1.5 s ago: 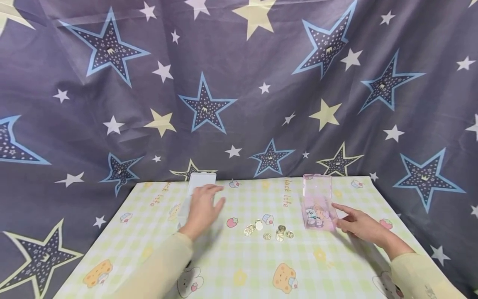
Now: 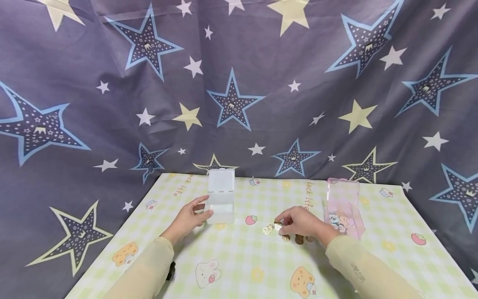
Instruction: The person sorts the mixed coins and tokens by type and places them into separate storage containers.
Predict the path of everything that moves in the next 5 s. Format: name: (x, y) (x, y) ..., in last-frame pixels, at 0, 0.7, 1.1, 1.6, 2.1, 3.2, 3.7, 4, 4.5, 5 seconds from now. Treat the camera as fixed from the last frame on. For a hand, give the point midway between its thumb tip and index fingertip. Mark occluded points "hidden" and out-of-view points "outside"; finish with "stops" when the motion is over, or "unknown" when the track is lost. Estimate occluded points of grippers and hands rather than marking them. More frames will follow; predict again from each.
gold coin: (278, 226) (278, 223) (283, 219) (269, 204) (238, 201) (234, 206) hidden hidden hidden hidden
right hand: (271, 225) (273, 220) (276, 215) (264, 200) (233, 197) (229, 203) (229, 203) (240, 200) (264, 216) (259, 231)

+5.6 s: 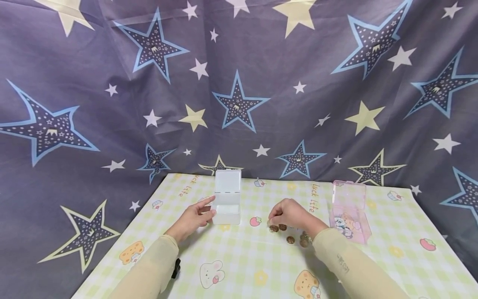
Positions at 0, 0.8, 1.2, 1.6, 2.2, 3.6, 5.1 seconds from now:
gold coin: (270, 223) (262, 207) (252, 205) (241, 205) (240, 205) hidden hidden
right hand: (264, 220) (256, 203) (247, 200) (237, 201) (236, 201) (261, 208) (266, 230)

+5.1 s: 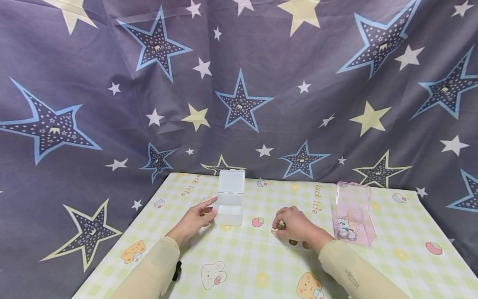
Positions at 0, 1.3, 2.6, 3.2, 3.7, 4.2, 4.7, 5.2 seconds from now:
gold coin: (275, 230) (267, 230) (242, 206) (241, 208) hidden hidden hidden hidden
right hand: (269, 231) (261, 226) (237, 203) (236, 203) (238, 204) (260, 205) (272, 228) (270, 231)

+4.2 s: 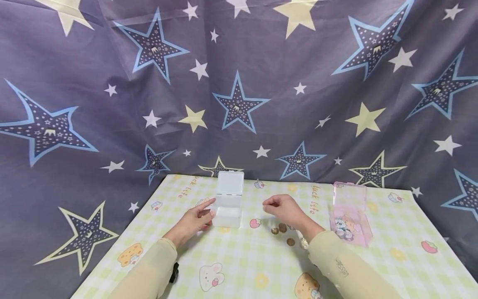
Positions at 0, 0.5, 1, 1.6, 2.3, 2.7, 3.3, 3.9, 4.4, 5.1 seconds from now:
gold coin: (275, 231) (275, 231) (274, 231) (273, 230) (271, 232) (268, 234) (267, 232) (248, 209) (240, 210) hidden
right hand: (257, 206) (269, 228) (267, 232) (269, 232) (266, 232) (265, 234) (261, 228) (243, 205) (236, 207) (236, 208)

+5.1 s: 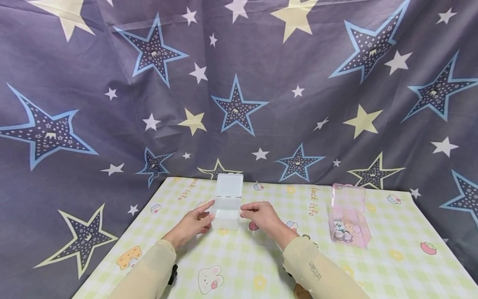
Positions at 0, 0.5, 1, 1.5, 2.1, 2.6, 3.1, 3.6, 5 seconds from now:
gold coin: hidden (282, 229) (282, 229) (282, 230) (282, 231) (281, 231) (277, 232) (263, 222) (239, 213)
right hand: (236, 210) (254, 207) (276, 222) (274, 231) (276, 231) (274, 232) (269, 229) (257, 219) (233, 209)

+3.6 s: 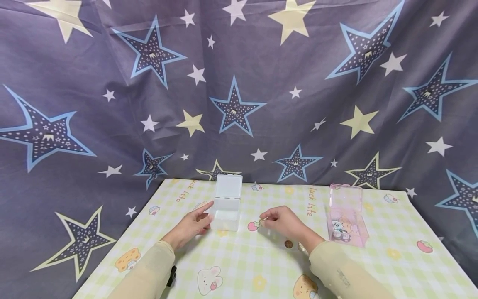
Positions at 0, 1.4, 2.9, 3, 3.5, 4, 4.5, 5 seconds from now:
gold coin: (262, 223) (237, 214) hidden hidden hidden hidden hidden hidden
right hand: (255, 219) (232, 210) (238, 220) (241, 223) (272, 218) (275, 223) (273, 227) (272, 228)

